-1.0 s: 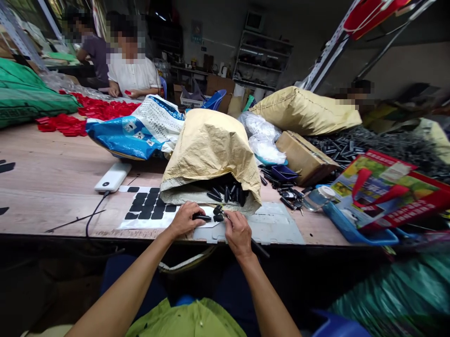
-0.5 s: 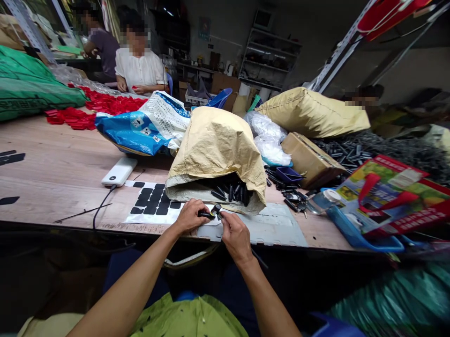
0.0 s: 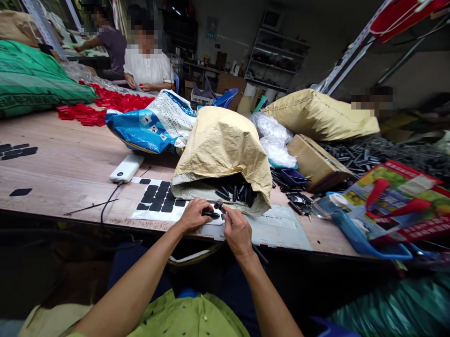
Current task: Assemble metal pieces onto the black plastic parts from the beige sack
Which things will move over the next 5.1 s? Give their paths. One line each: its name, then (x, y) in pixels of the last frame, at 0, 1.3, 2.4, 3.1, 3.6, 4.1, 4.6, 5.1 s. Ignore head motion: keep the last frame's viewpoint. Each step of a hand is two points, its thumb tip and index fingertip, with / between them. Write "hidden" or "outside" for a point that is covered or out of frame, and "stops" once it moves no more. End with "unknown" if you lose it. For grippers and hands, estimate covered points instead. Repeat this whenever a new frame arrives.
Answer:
small hammer with black handle: (239, 231) (249, 231) (249, 230) (251, 230) (249, 230) (251, 229) (242, 235) (246, 229)
black plastic part: hidden hidden hidden (227, 193) (214, 196) (211, 213) stops
left hand: (210, 218)/(212, 212) (211, 217)/(212, 213) (175, 248)/(172, 254) (230, 195)/(224, 195) (215, 200)/(214, 195) (213, 215)/(213, 211) stops
right hand: (227, 215)/(222, 207) (235, 217)/(233, 211) (234, 218)/(233, 212) (235, 218)/(233, 213) (234, 218)/(233, 212) (239, 215)/(234, 209) (230, 218)/(225, 212) (234, 213)/(229, 208)

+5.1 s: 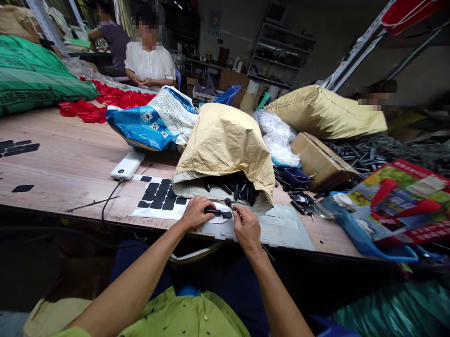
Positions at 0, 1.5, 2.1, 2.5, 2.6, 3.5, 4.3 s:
black plastic part: (213, 212) (213, 207) (208, 225) hidden hidden hidden hidden
black plastic part: hidden hidden hidden hidden hidden (209, 195) (215, 210)
left hand: (213, 214)/(216, 210) (211, 202)/(210, 211) (202, 225)/(207, 223) (173, 244)/(172, 252) (173, 244)/(171, 252) (208, 198)/(209, 194) (216, 213)/(216, 208)
right hand: (236, 212)/(231, 207) (242, 216)/(239, 210) (242, 217)/(240, 211) (242, 216)/(240, 211) (242, 216)/(240, 211) (242, 217)/(240, 211) (241, 210)/(237, 202)

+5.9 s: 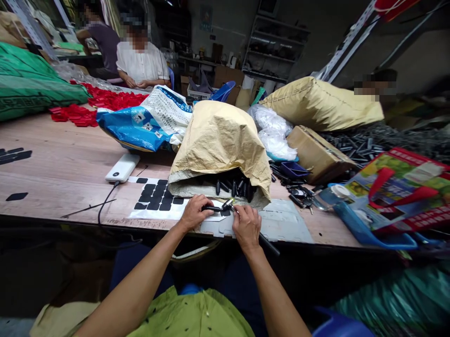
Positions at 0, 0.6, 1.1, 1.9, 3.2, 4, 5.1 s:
white-lined woven collection sack: (196, 250) (196, 250) (196, 250) (196, 250) (196, 250) (189, 261) (207, 262)
black plastic part: (212, 208) (212, 208) (213, 209) (215, 210) (187, 251) hidden hidden
left hand: (212, 211)/(213, 207) (211, 209)/(212, 208) (212, 210)/(213, 208) (211, 211)/(215, 209) (190, 252)/(191, 247) (190, 264)/(190, 266) (175, 256)/(177, 251)
right hand: (236, 212)/(233, 205) (216, 211)/(216, 211) (213, 214)/(215, 208) (217, 212)/(216, 213) (218, 216)/(217, 209) (199, 259)/(193, 244) (232, 282)/(226, 285)

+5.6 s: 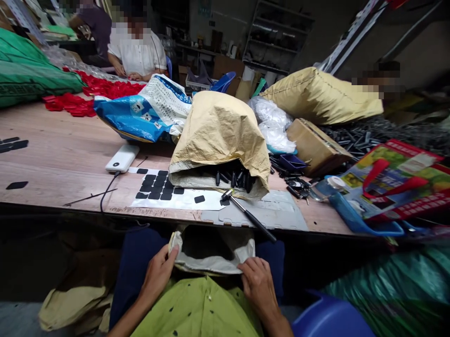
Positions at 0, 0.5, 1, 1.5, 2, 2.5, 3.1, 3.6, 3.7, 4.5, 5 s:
small hammer with black handle: (248, 214) (248, 214) (247, 214) (246, 221) (239, 217) (231, 214) (246, 211) (249, 214) stops
black plastic part: hidden hidden (217, 177) (215, 198) (215, 200) (213, 198) (215, 200) (215, 200) (215, 200) hidden hidden
left hand: (178, 248)/(177, 253) (193, 234)/(189, 235) (220, 179)/(215, 181) (216, 201)/(214, 198) (216, 203)/(213, 199) (216, 202)/(212, 199) (212, 202)/(212, 199) (212, 202)/(213, 199) (212, 202)/(213, 199) (204, 245)/(204, 245) (222, 184)/(225, 181)
right hand: (245, 271)/(236, 270) (244, 239)/(239, 229) (244, 210)/(246, 212) (246, 219)/(242, 217) (238, 216)/(233, 204) (229, 214)/(224, 203) (245, 207)/(241, 200) stops

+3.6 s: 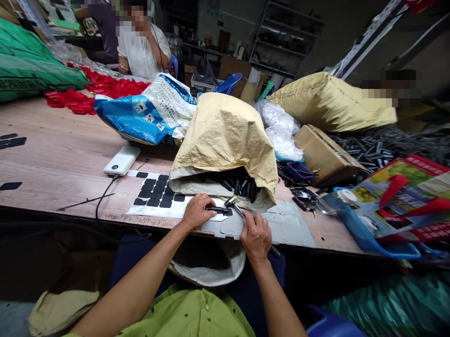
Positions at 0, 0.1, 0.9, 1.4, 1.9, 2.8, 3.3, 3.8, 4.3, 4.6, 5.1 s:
small hammer with black handle: (252, 226) (252, 226) (251, 225) (251, 227) (253, 226) (243, 234) (240, 235) (251, 231) (256, 231) stops
black plastic part: hidden hidden hidden (227, 186) (221, 191) (215, 212) stops
left hand: (213, 211)/(214, 208) (213, 211)/(214, 208) (203, 257)/(203, 256) (224, 192)/(227, 189) (220, 192)/(220, 190) (217, 216)/(218, 211) stops
right hand: (247, 221)/(244, 211) (247, 221)/(244, 211) (246, 220)/(244, 212) (246, 220)/(244, 212) (246, 220)/(244, 212) (243, 231)/(238, 221) (239, 233)/(233, 219) (249, 226)/(244, 216) (252, 227)/(248, 217) (252, 225)/(248, 218) (249, 218)/(247, 217)

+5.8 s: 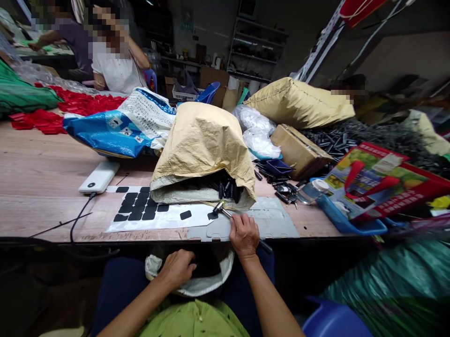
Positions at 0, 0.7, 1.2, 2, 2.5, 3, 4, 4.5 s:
small hammer with black handle: (242, 227) (243, 226) (242, 228) (231, 231) (223, 231) (243, 225) stops
black plastic part: hidden (222, 188) (208, 199) (204, 212) (201, 211) (204, 214) (203, 212) (203, 208)
left hand: (193, 265)/(193, 263) (216, 197)/(225, 193) (208, 202)/(208, 197) (206, 216)/(206, 211) (207, 216)/(205, 213) (203, 216)/(204, 212) (205, 215)/(204, 211) (202, 207)/(200, 216)
right hand: (234, 219)/(233, 216) (233, 219)/(234, 217) (233, 219)/(233, 216) (227, 224)/(223, 218) (220, 223)/(215, 218) (234, 214)/(231, 211) (228, 216)/(231, 217) (227, 215)/(231, 216)

